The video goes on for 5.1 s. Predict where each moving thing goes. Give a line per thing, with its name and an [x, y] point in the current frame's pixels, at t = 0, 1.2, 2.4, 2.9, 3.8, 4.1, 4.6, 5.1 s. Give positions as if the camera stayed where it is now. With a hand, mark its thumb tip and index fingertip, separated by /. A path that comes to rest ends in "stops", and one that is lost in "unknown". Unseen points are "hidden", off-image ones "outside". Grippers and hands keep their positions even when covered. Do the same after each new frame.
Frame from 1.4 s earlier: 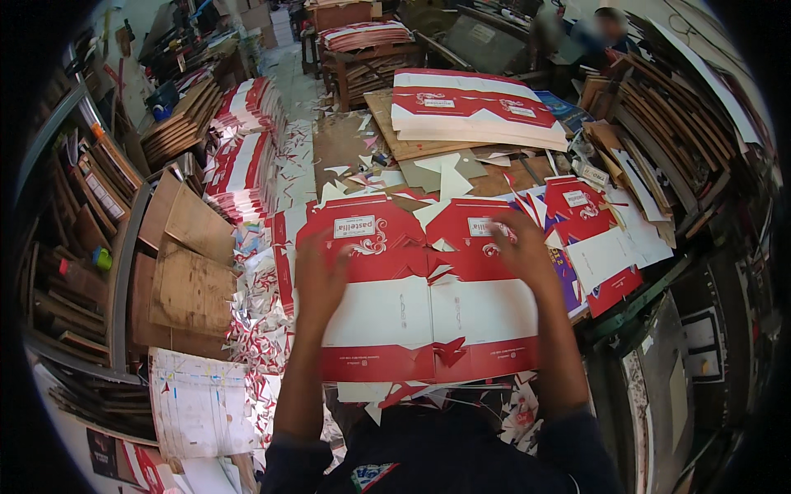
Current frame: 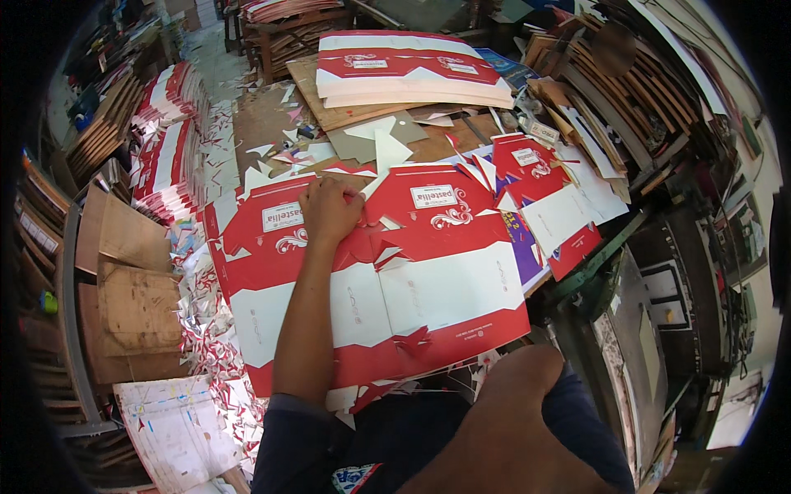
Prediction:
small triangular card scrap: hidden hidden hidden [382, 244] [364, 254] [342, 251] hidden hidden
small triangular card scrap: hidden hidden hidden hidden hidden hidden [379, 253] [404, 219]
left hand: [357, 196]/[349, 194] [358, 181]/[354, 192] [338, 170]/[343, 169] [385, 252]/[374, 251] [365, 248]/[360, 257] [346, 247]/[349, 244] [355, 278]/[354, 240] [374, 289]/[358, 241]
right hand: outside [364, 192]/[366, 190] [391, 159]/[394, 176] [414, 266]/[405, 242] [371, 301]/[385, 281] [368, 296]/[384, 274] [368, 273]/[384, 271] [421, 217]/[417, 226]

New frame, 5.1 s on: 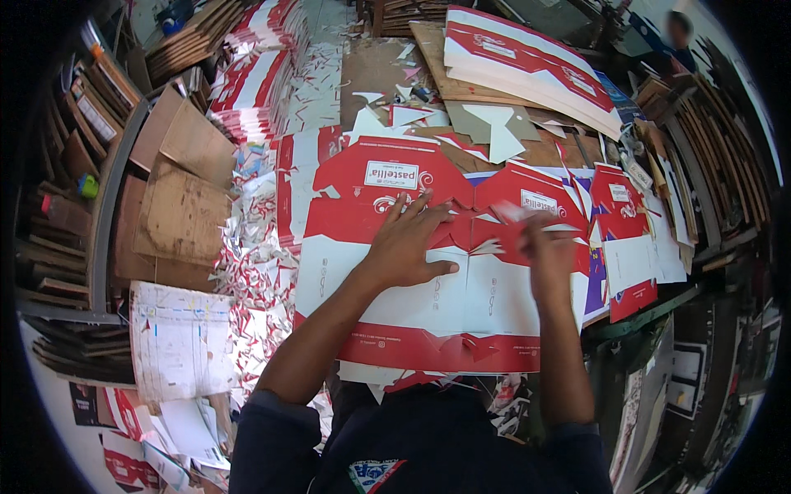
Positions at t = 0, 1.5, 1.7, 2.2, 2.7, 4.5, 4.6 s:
red and white card offcut: [481, 346] [481, 346] [481, 342] [477, 331] [468, 324] hidden hidden
left hand: [452, 270]/[451, 217] [444, 276]/[444, 232] [452, 357]/[459, 307] [451, 356]/[461, 308] [450, 354]/[460, 310] [389, 370]/[358, 356] [388, 370]/[359, 357]
right hand: [529, 216]/[519, 223] [473, 314]/[481, 275] [472, 349]/[493, 329] [468, 339]/[471, 343] [459, 326]/[461, 335] [454, 352]/[460, 321] [453, 353]/[460, 320]

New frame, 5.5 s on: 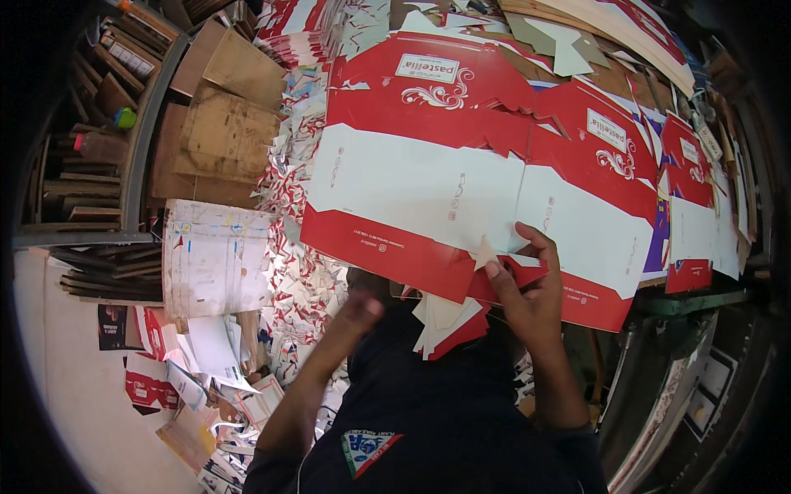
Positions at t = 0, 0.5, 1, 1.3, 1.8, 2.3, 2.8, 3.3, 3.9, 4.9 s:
thin bunch of red and white carton blanks: [424, 143] [381, 204] [401, 190] [404, 192] [407, 201] [453, 153] [497, 86] [558, 105] [564, 117] [568, 112]
left hand: [374, 301]/[364, 296] [337, 314]/[343, 300] [350, 307]/[350, 281] [268, 200]/[269, 198] [315, 218]/[310, 218] [245, 166]/[235, 119] [433, 94]/[421, 74] [461, 84]/[465, 87] [468, 63]/[461, 40] [394, 66]/[395, 67]
right hand: [491, 266]/[519, 230] [493, 267]/[510, 235] [411, 244]/[433, 183] [439, 234]/[468, 182] [493, 208]/[523, 172] [621, 221]/[623, 167] [613, 175]/[607, 152] [624, 199]/[622, 179] [635, 215]/[634, 194] [637, 212]/[639, 188]

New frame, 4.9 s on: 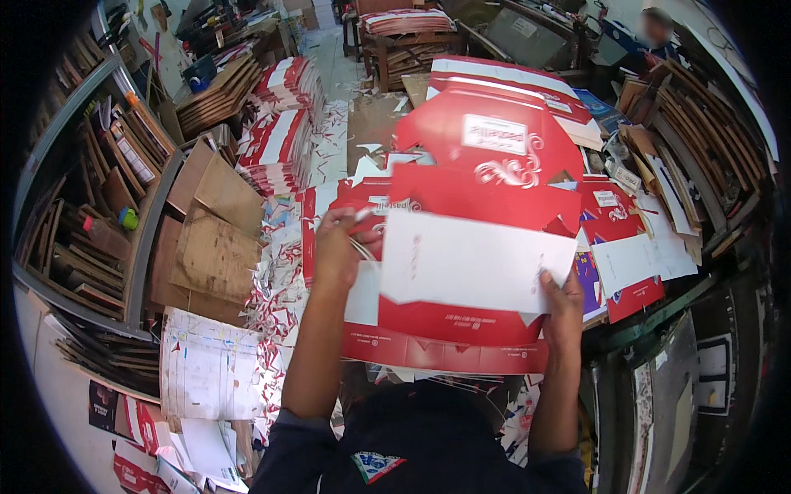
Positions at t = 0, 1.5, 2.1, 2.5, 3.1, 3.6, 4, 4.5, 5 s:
thin bunch of red and white carton blanks: [482, 216] [522, 219] [502, 196] [496, 200] [505, 210] [527, 198] [553, 172] [632, 227] [611, 245]
left hand: [350, 212]/[351, 213] [436, 275]/[427, 256] [406, 248]/[395, 248] [351, 248]/[351, 253] [317, 266]/[302, 251] [429, 296]/[433, 293] [423, 387]/[436, 357] [345, 338]/[344, 317] [435, 240]/[439, 227]
right hand: [542, 273]/[545, 254] [553, 275]/[556, 264] [542, 265]/[547, 259] [541, 267]/[544, 263] [558, 253]/[555, 246] [568, 258]/[564, 247] [627, 212]/[619, 211] [693, 224]/[693, 225] [464, 252]/[460, 237]

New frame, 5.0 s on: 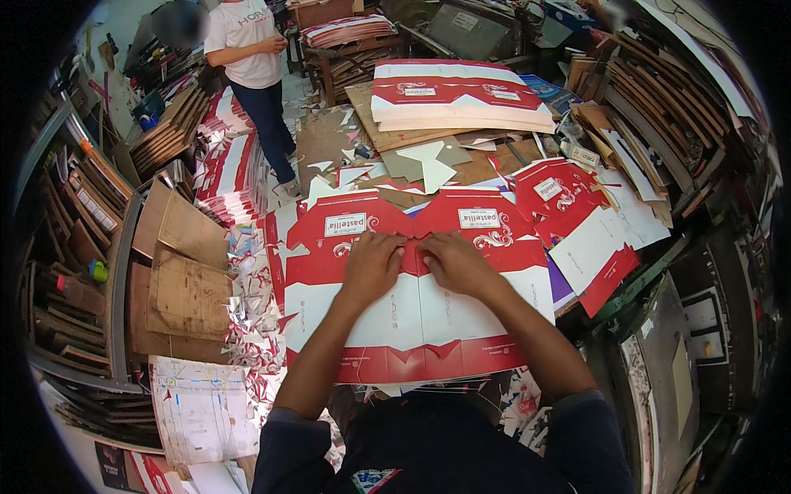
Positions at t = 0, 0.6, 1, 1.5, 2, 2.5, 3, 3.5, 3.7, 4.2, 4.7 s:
thick bunch of red and white carton blanks: [351, 282] [351, 282] [351, 282] [352, 282] [353, 276] [324, 272] [344, 273] [341, 283] [339, 287] [347, 283] [294, 309]
stack of red and white carton blanks: [484, 272] [484, 272] [484, 272] [487, 279] [481, 271] [485, 275] [476, 290] stops
left hand: [399, 253]/[401, 239] [404, 248]/[403, 243] [410, 242]/[402, 246] [415, 239]/[403, 252] [363, 220]/[367, 242] [278, 220]/[297, 235] [324, 218]/[337, 236] [351, 224]/[356, 240] [373, 229]/[371, 245] [334, 234]/[339, 244] [243, 263]/[260, 263]
right hand: [430, 260]/[424, 245] [425, 239]/[432, 243] [418, 228]/[433, 241] [416, 229]/[433, 246] [434, 206]/[445, 229] [441, 216]/[442, 231] [395, 241]/[407, 243] [390, 275]/[385, 256] [409, 264]/[396, 255] [408, 266]/[407, 274] [393, 287]/[400, 285]

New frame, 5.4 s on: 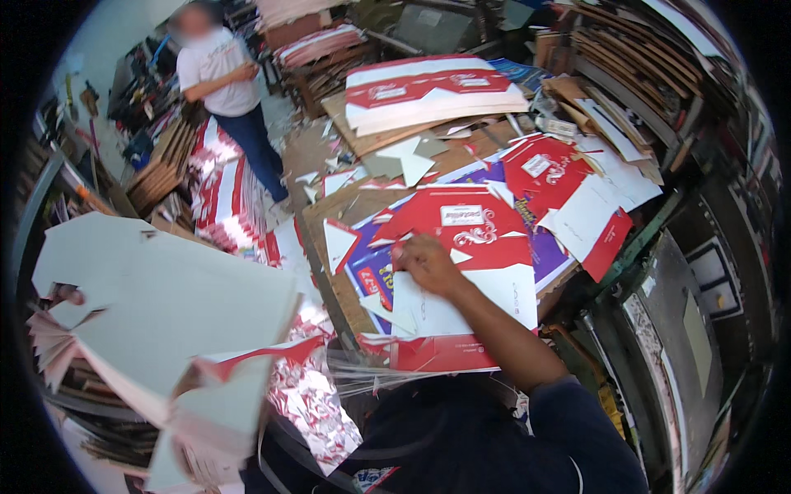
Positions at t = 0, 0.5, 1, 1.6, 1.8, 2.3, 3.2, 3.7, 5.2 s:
thick bunch of red and white carton blanks: [173, 333] [303, 224] [429, 207] [456, 204] [452, 204] [420, 221] [440, 259] stops
left hand: [91, 331]/[86, 294] [288, 181]/[281, 184] [475, 284]/[452, 230] [397, 217]/[374, 187] [402, 221]/[383, 194] [372, 243]/[355, 227] [510, 205]/[497, 215] [507, 198]/[494, 212] [502, 196]/[489, 218]
right hand: [399, 254]/[404, 265] [407, 306]/[383, 251] [500, 258]/[499, 239] [511, 226]/[517, 213] [499, 221]/[511, 205] [497, 229]/[494, 227] [484, 259]/[497, 268] [506, 232]/[516, 249] [492, 256]/[506, 248]

